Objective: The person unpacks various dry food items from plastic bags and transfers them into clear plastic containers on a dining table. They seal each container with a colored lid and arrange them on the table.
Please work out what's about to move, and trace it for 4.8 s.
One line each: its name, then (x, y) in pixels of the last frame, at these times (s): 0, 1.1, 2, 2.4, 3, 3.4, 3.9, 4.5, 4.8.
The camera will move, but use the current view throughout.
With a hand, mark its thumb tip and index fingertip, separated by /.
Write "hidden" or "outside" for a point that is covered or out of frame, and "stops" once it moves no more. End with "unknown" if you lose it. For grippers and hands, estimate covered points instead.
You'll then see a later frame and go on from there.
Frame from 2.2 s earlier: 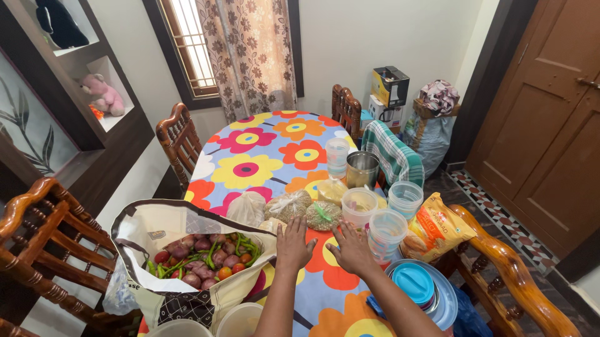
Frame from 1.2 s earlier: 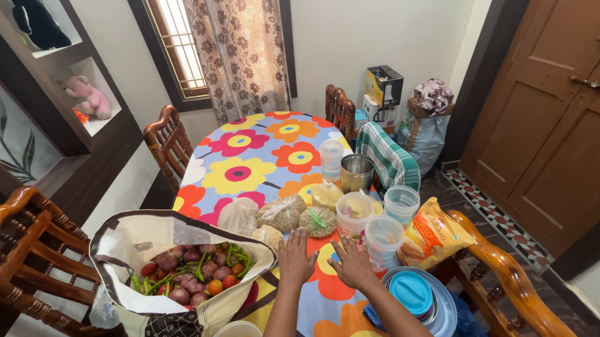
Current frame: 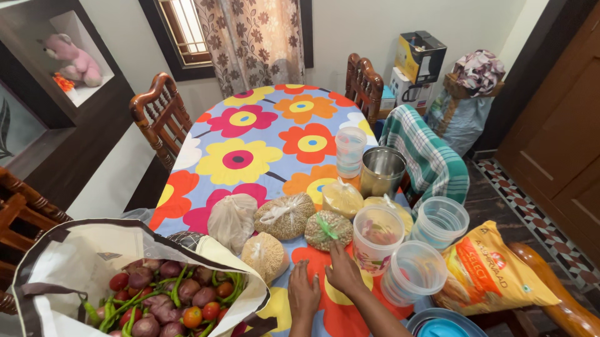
green plastic bag of peanuts: (328, 230) (325, 288) (346, 316) (343, 314) (343, 316) (341, 319) (345, 316) (343, 314) (346, 323)
left hand: (316, 274)/(306, 260) (302, 278)/(290, 268) (335, 310)/(333, 305) (334, 304)/(332, 300) (332, 300)/(329, 300) (334, 298)/(329, 298) (336, 303)/(328, 297) (322, 279)/(319, 281) (341, 285)/(338, 286)
right hand: (327, 267)/(333, 241) (330, 289)/(341, 292) (366, 285)/(363, 293) (352, 311)/(352, 302) (345, 300)/(352, 300) (344, 302)/(344, 299) (356, 290)/(360, 281) (372, 279)/(367, 273) (343, 305)/(340, 291)

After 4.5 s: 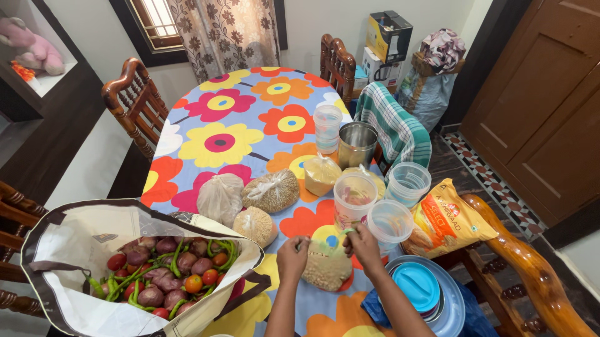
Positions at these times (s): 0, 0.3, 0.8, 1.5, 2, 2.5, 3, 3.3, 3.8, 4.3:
green plastic bag of peanuts: (326, 265) (329, 271) (332, 270) (309, 261) (301, 258) (302, 243) (314, 218) (325, 221) (334, 231) (340, 233)
clear container with blue stripes: (388, 226) (388, 226) (388, 226) (347, 233) (346, 250) stops
left hand: (307, 238)/(304, 241) (323, 241)/(320, 242) (326, 250)/(325, 248) (292, 244)/(295, 238) (289, 236)/(291, 235) (283, 233)/(264, 207) (307, 229)/(308, 211) (323, 226)/(314, 212) (332, 224)/(322, 212) (338, 221)/(332, 215)
right hand: (349, 235)/(345, 231) (326, 259)/(322, 247) (346, 245)/(349, 224) (347, 248)/(346, 247) (304, 269)/(314, 229) (307, 225)/(306, 228) (323, 191)/(317, 202) (338, 212)/(340, 209) (351, 230)/(349, 221) (350, 225)/(345, 214)

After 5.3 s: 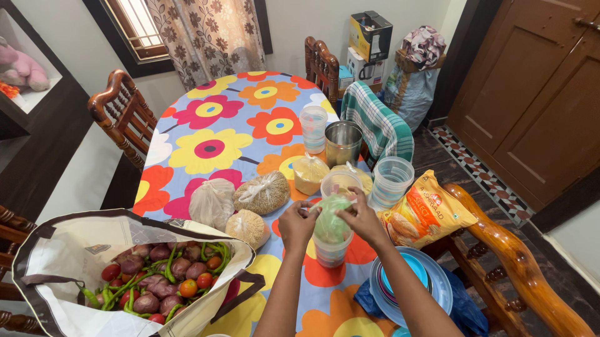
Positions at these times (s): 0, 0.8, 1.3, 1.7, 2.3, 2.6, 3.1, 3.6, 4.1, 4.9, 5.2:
green plastic bag of peanuts: (331, 219) (335, 210) (339, 207) (341, 217) (395, 226) (385, 226) (381, 234) (377, 244) stops
round blue lid: (412, 272) (412, 272) (412, 272) (412, 272) (412, 272) (403, 274) (398, 272) (403, 241) (371, 225) (328, 226) (326, 226)
left hand: (319, 210)/(311, 209) (324, 217)/(316, 196) (322, 218)/(324, 212) (334, 219)/(333, 206) (386, 255)/(388, 248) (392, 265)/(385, 256) (382, 259)/(381, 251) (383, 237)/(378, 225) (326, 222)/(318, 217) (308, 222)/(311, 229) (313, 219)/(313, 225)
right hand: (341, 215)/(350, 191) (337, 204)/(338, 203) (343, 203)/(351, 197) (341, 219)/(338, 204) (399, 228)/(396, 217) (392, 230)/(386, 218) (382, 242)/(384, 240) (392, 232)/(396, 219) (376, 226)/(379, 210) (338, 217)/(344, 208) (316, 241)/(336, 207)

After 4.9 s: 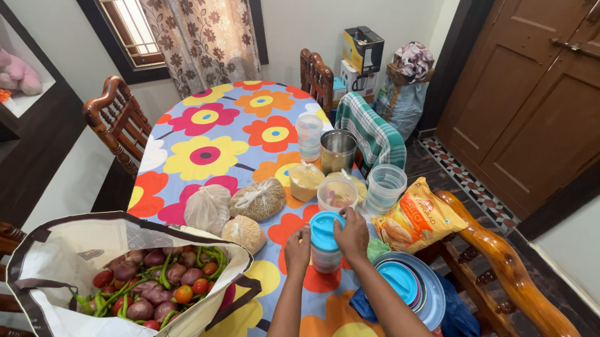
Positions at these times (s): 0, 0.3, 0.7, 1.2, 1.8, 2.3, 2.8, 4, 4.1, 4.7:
green plastic bag of peanuts: (377, 249) (377, 249) (377, 249) (377, 249) (358, 260) (378, 242) stops
left hand: (307, 225)/(309, 233) (312, 223)/(311, 229) (310, 225)/(305, 229) (312, 218)/(310, 224) (321, 224)/(309, 213) (371, 268)/(372, 249) (380, 258)/(376, 268) (304, 247)/(299, 245) (310, 244)/(302, 232) (350, 253)/(320, 222)
right hand: (336, 220)/(342, 212) (315, 244)/(334, 211) (316, 251)/(330, 211) (317, 254)/(330, 213) (353, 249)/(360, 227) (394, 262)/(393, 245) (401, 261)/(419, 250) (336, 259)/(346, 219) (331, 258)/(341, 220) (352, 221)/(345, 196)

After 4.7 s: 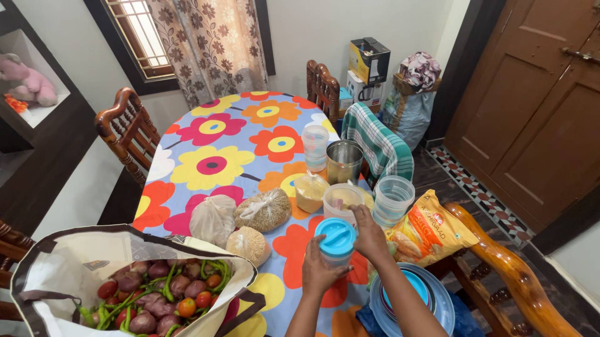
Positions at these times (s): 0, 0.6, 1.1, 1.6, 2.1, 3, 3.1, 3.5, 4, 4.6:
clear container with blue stripes: (336, 256) (307, 247) (302, 243) (306, 243) (297, 237) (282, 177) stops
round blue lid: (335, 236) (307, 228) (302, 223) (303, 223) (294, 213) (280, 159) stops
clear container with red print: (343, 204) (369, 220) (372, 218) (372, 218) (372, 218) (372, 218) (372, 218) (372, 218) (355, 219) (336, 219)
left hand: (353, 267)/(323, 236) (324, 243)/(297, 231) (313, 243)/(283, 220) (296, 239)/(290, 218) (275, 215)/(271, 201) (271, 220)/(267, 205) (272, 219)/(268, 205) (276, 226)/(272, 208) (290, 241)/(279, 222) (267, 242)/(255, 223)
right hand: (355, 234)/(348, 209) (377, 232)/(373, 213) (310, 252)/(324, 211) (296, 247)/(314, 216) (293, 232)/(297, 192) (274, 173)/(282, 151) (275, 174)/(281, 152) (314, 200)/(321, 183) (348, 224)/(349, 223) (285, 236)/(284, 230)

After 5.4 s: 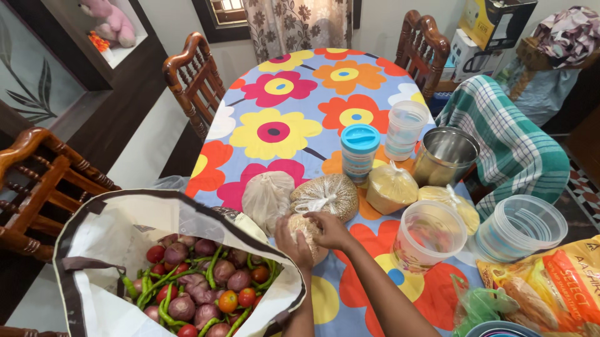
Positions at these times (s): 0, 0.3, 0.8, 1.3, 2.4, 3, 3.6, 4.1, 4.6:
clear container with red print: (428, 236) (428, 236) (428, 236) (428, 236) (463, 280) stops
small clear bag of pale lentils: (305, 237) (297, 232) (332, 249) (373, 284) (388, 300) (381, 299) (387, 325) (384, 324) (389, 318)
left hand: (301, 231)/(288, 212) (282, 224)/(279, 220) (312, 224)/(318, 226) (364, 253)/(366, 250) (389, 307)/(382, 287) (378, 306)/(376, 298) (384, 301)/(389, 298) (385, 300)/(382, 300) (388, 301)/(385, 295)
right hand: (312, 235)/(304, 216) (304, 248)/(300, 231) (336, 253)/(341, 241) (377, 291)/(392, 287) (491, 332)/(483, 296) (390, 303)/(386, 296) (394, 303)/(394, 301) (388, 300)/(397, 302) (399, 308)/(402, 306)

